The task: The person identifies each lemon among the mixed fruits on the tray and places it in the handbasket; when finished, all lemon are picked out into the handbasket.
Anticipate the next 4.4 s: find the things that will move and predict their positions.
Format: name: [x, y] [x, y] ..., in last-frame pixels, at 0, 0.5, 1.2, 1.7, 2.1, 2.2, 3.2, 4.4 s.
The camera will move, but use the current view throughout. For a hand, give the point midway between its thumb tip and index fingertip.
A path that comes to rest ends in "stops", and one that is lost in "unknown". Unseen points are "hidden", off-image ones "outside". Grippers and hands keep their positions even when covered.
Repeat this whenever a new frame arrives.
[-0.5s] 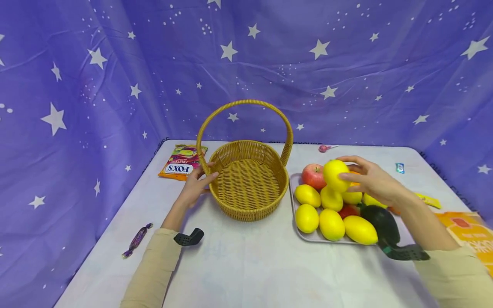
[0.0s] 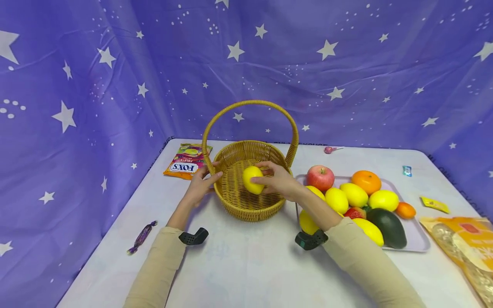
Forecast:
yellow lemon: [253, 180] [233, 195] [234, 176] stops
yellow lemon: [384, 201] [384, 201] [384, 201] [384, 201] [385, 201] [384, 201] [342, 171] [238, 197]
right hand: [255, 173] [229, 190] [298, 177] [379, 187] [391, 197] [390, 199] [346, 170] [237, 196]

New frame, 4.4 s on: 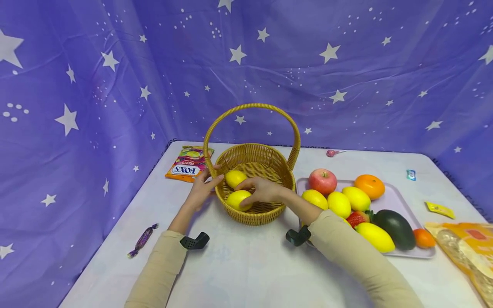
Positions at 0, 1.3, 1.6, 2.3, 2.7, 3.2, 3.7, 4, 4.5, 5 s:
yellow lemon: [240, 200] [234, 183] stops
yellow lemon: [357, 198] [357, 198] [356, 198] [354, 198] [348, 177] [280, 191] [246, 201] [239, 201] stops
right hand: [239, 199] [360, 183] [359, 191] [352, 197] [352, 175] [284, 187] [247, 200] [238, 203] [252, 192] [310, 177]

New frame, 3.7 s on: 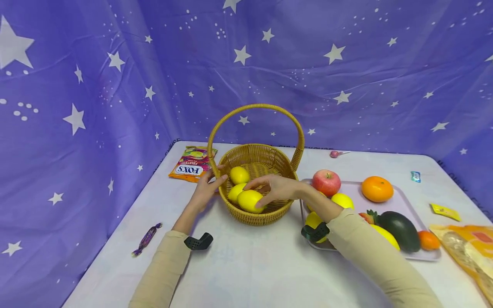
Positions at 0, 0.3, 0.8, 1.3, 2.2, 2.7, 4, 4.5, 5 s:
yellow lemon: [251, 201] [243, 202] [234, 193] stops
yellow lemon: [343, 202] [343, 202] [343, 202] [343, 202] [343, 207] [345, 188] [255, 203] stops
right hand: [250, 201] [242, 203] [256, 192] [315, 178] [341, 205] [345, 186] [251, 206] [258, 196] [308, 175]

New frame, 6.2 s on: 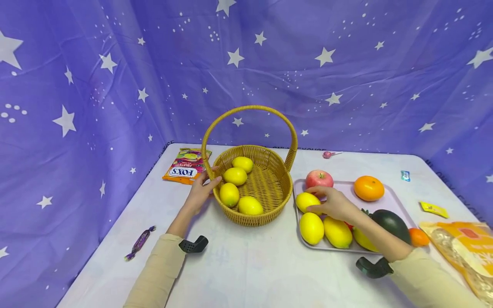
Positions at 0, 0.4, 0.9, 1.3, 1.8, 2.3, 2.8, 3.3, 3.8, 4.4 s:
yellow lemon: [308, 203] [313, 197] [282, 182] [255, 188] [247, 188] stops
yellow lemon: [311, 228] [311, 228] [311, 228] [311, 228] [311, 228] [311, 228] [311, 228] [311, 228] [311, 222] [310, 210]
right hand: [308, 202] [314, 194] [285, 179] [255, 185] [248, 186] [258, 183] [295, 195] [309, 225] [310, 223] [310, 206]

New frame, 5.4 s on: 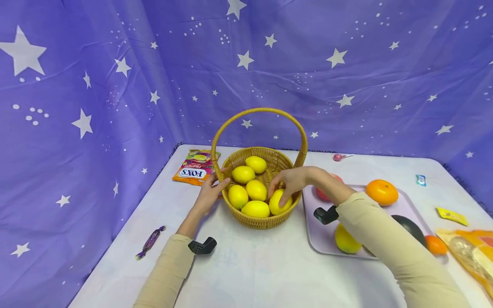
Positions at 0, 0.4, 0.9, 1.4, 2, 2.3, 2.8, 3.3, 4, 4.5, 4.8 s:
yellow lemon: [383, 242] [383, 242] [383, 242] [383, 242] [388, 242] [387, 241] [384, 228] [326, 191] [272, 177] [269, 178] [271, 175]
right hand: [277, 204] [277, 203] [300, 186] [360, 205] [382, 231] [382, 241] [379, 226] [323, 189] [270, 172] [270, 176] [279, 174]

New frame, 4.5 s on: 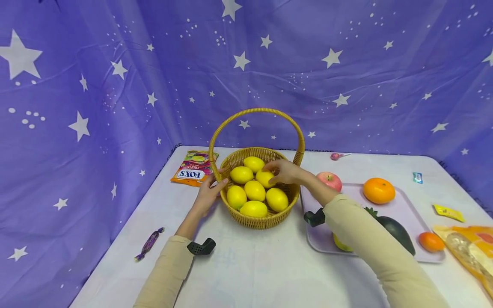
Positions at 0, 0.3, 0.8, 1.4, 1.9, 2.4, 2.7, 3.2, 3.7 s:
yellow lemon: [341, 242] [341, 242] [341, 242] [351, 238] [336, 206] [274, 178] [267, 179] [270, 181] hidden
right hand: [268, 176] [276, 174] [322, 204] [349, 237] [336, 202] [273, 174] [266, 174] [270, 179] unknown

